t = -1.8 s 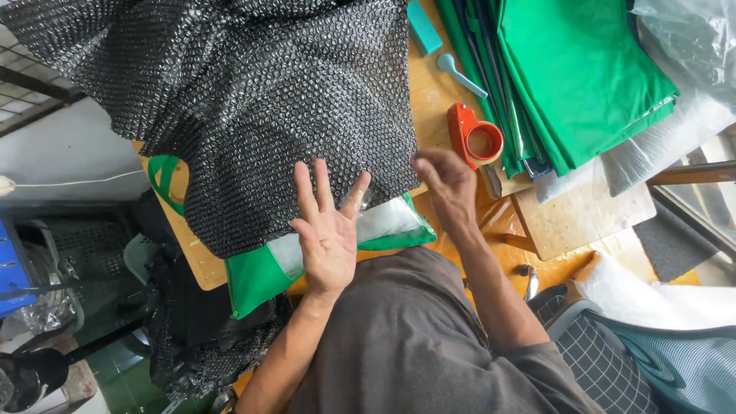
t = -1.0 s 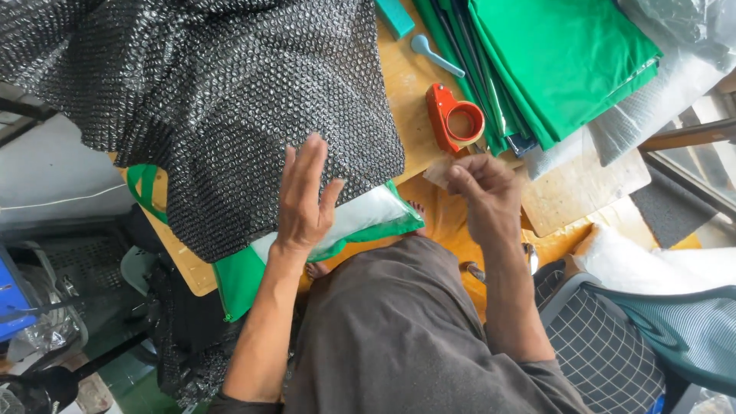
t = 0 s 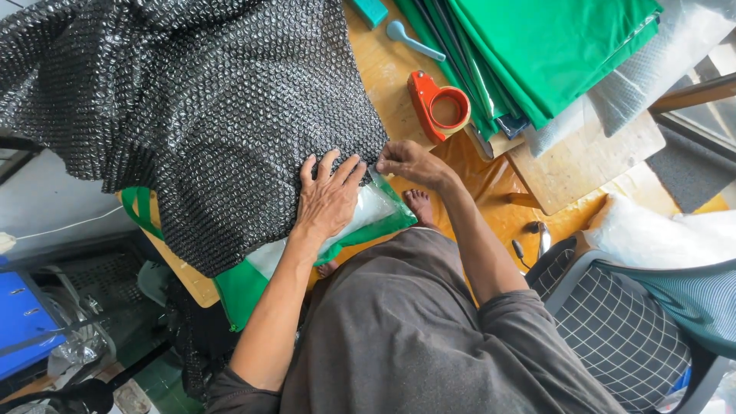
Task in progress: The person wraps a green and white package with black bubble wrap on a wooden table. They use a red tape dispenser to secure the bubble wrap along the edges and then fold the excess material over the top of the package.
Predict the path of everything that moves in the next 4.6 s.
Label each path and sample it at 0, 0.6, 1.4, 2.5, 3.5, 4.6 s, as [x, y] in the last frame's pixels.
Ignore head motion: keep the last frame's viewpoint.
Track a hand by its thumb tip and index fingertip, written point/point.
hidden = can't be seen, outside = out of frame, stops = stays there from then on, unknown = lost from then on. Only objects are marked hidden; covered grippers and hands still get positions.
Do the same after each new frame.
right hand: [377, 168]/[379, 168] [368, 177]/[371, 174] [366, 173]/[395, 164] [364, 171]/[370, 190] [359, 178]/[371, 184] [367, 173]/[377, 182]

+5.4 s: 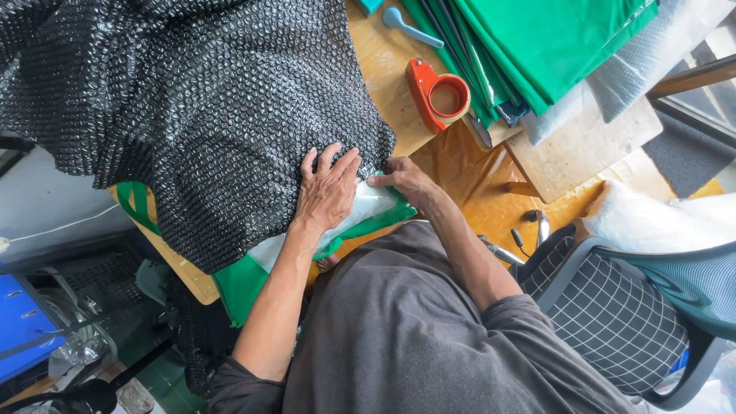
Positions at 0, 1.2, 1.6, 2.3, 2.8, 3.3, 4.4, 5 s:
black bubble wrap sheet: [221, 103] [204, 126] stops
green and white package: [274, 253] [274, 253] [274, 253] [274, 253] [274, 253] [274, 253] [289, 249] [294, 251]
left hand: [354, 179]/[357, 158] [314, 203]/[283, 167] [319, 204]/[286, 171] [312, 204]/[284, 172] [259, 234]/[214, 221] [211, 225]/[173, 240] [220, 266]/[230, 277] [223, 266]/[226, 269]
right hand: [364, 183]/[372, 176] [358, 170]/[354, 145] [329, 223]/[316, 186] [412, 113]/[432, 89] [383, 136]/[401, 112] [277, 191]/[267, 144] [390, 172]/[402, 175] [384, 217]/[395, 207]

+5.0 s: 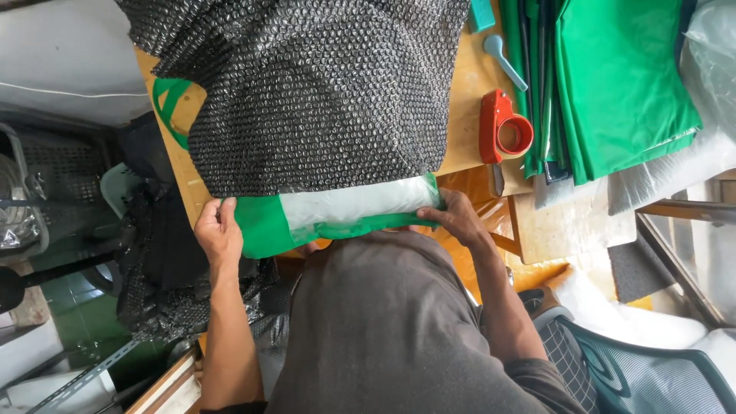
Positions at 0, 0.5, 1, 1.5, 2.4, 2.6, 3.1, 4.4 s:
green and white package: [331, 212] [312, 216] stops
red tape dispenser: [503, 129] [506, 117] [495, 142] [417, 221] [398, 235] [399, 240] [402, 243] [415, 238]
left hand: [230, 199]/[231, 204] [245, 179]/[233, 175] [405, 171]/[394, 131] [362, 165]/[387, 156] [371, 191]/[377, 179] [363, 192]/[369, 177] [365, 195]/[369, 174] [404, 217]/[412, 189]
right hand: [415, 214]/[427, 210] [481, 136]/[509, 137] [493, 149]/[496, 157] [418, 235]/[419, 235] [392, 268]/[411, 249] [393, 272]/[410, 253] [390, 273]/[409, 254] [390, 266]/[406, 254]

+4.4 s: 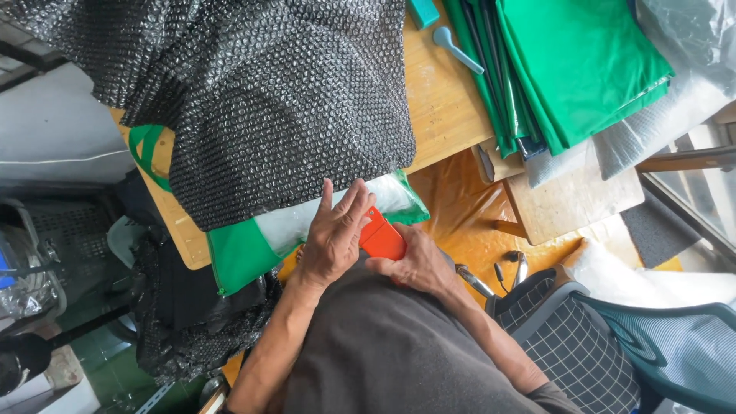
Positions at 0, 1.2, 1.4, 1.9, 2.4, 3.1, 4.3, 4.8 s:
red tape dispenser: [382, 236] [472, 120] stops
left hand: [371, 218]/[369, 189] [276, 210]/[318, 157] [285, 221]/[318, 159] [301, 243]/[315, 168] [386, 248]/[335, 176] [334, 181]/[343, 172] [342, 183]/[344, 170] [331, 185]/[346, 171]
right hand: [369, 267]/[386, 254] [368, 174]/[361, 163] [355, 184]/[358, 171] [351, 190]/[357, 174] [368, 200]/[384, 179] [359, 187]/[366, 156] [353, 186]/[369, 155] [351, 171]/[387, 141]

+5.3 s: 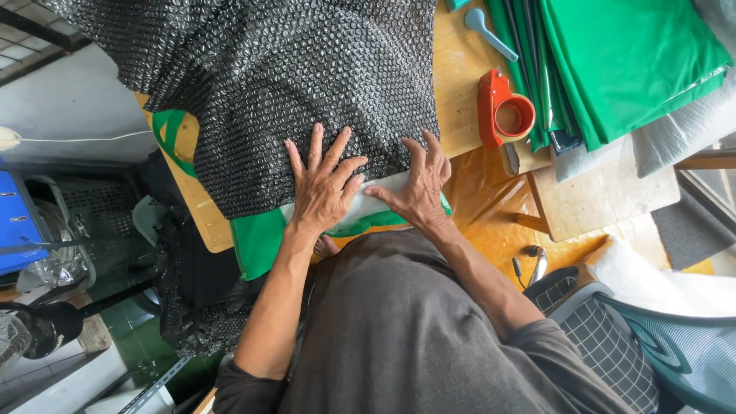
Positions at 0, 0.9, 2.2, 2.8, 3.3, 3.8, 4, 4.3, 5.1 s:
black bubble wrap sheet: [290, 75] [290, 75] [264, 46] [285, 101] [298, 94] [294, 87] [294, 86] [294, 78] [295, 80]
green and white package: [357, 209] [357, 209] [329, 219] [352, 263] [353, 257] stops
left hand: [361, 174]/[365, 161] [358, 171]/[364, 163] [235, 141]/[217, 152] [260, 193]/[252, 202] [220, 163]/[195, 169] [179, 84]/[165, 75] [128, 44]/[116, 51] [123, 67]/[163, 67] [146, 5]/[146, 15]
right hand: [362, 194]/[405, 140] [362, 197]/[407, 137] [371, 128]/[404, 97] [387, 183]/[416, 161] [402, 110]/[426, 94] [388, 18]/outside outside outside outside

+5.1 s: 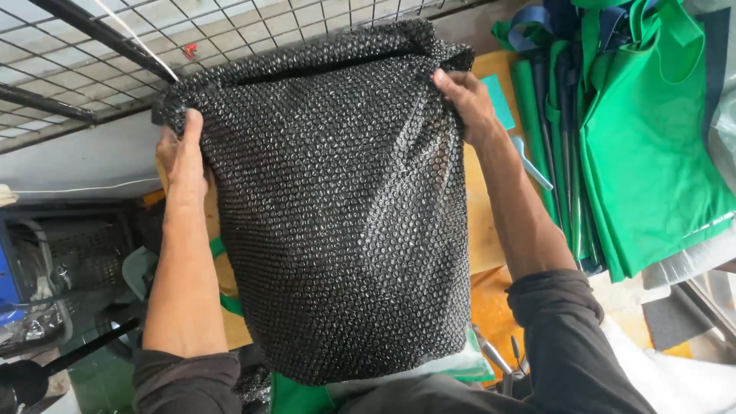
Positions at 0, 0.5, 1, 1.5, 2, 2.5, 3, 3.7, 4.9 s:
black bubble wrap sheet: [339, 195] [334, 202] [337, 203] [340, 206] [342, 217] [351, 263] outside [343, 229] [358, 263]
green and white package: [379, 381] [379, 381] [379, 381] [379, 381] [379, 381] [299, 402] hidden hidden hidden
left hand: [194, 111]/[190, 113] [212, 99]/[172, 115] [189, 95]/[163, 120] [197, 102]/[150, 116] [189, 110]/[145, 126] [20, 124]/outside outside [253, 384]/[255, 354] [199, 234]/[187, 224]
right hand: [436, 75]/[442, 80] [416, 63]/[427, 70] [444, 58]/[447, 76] [410, 52]/[453, 48] [431, 64]/[429, 69] [640, 12]/[649, 34] [687, 272]/outside [534, 313]/[511, 305] [461, 152]/[480, 136]

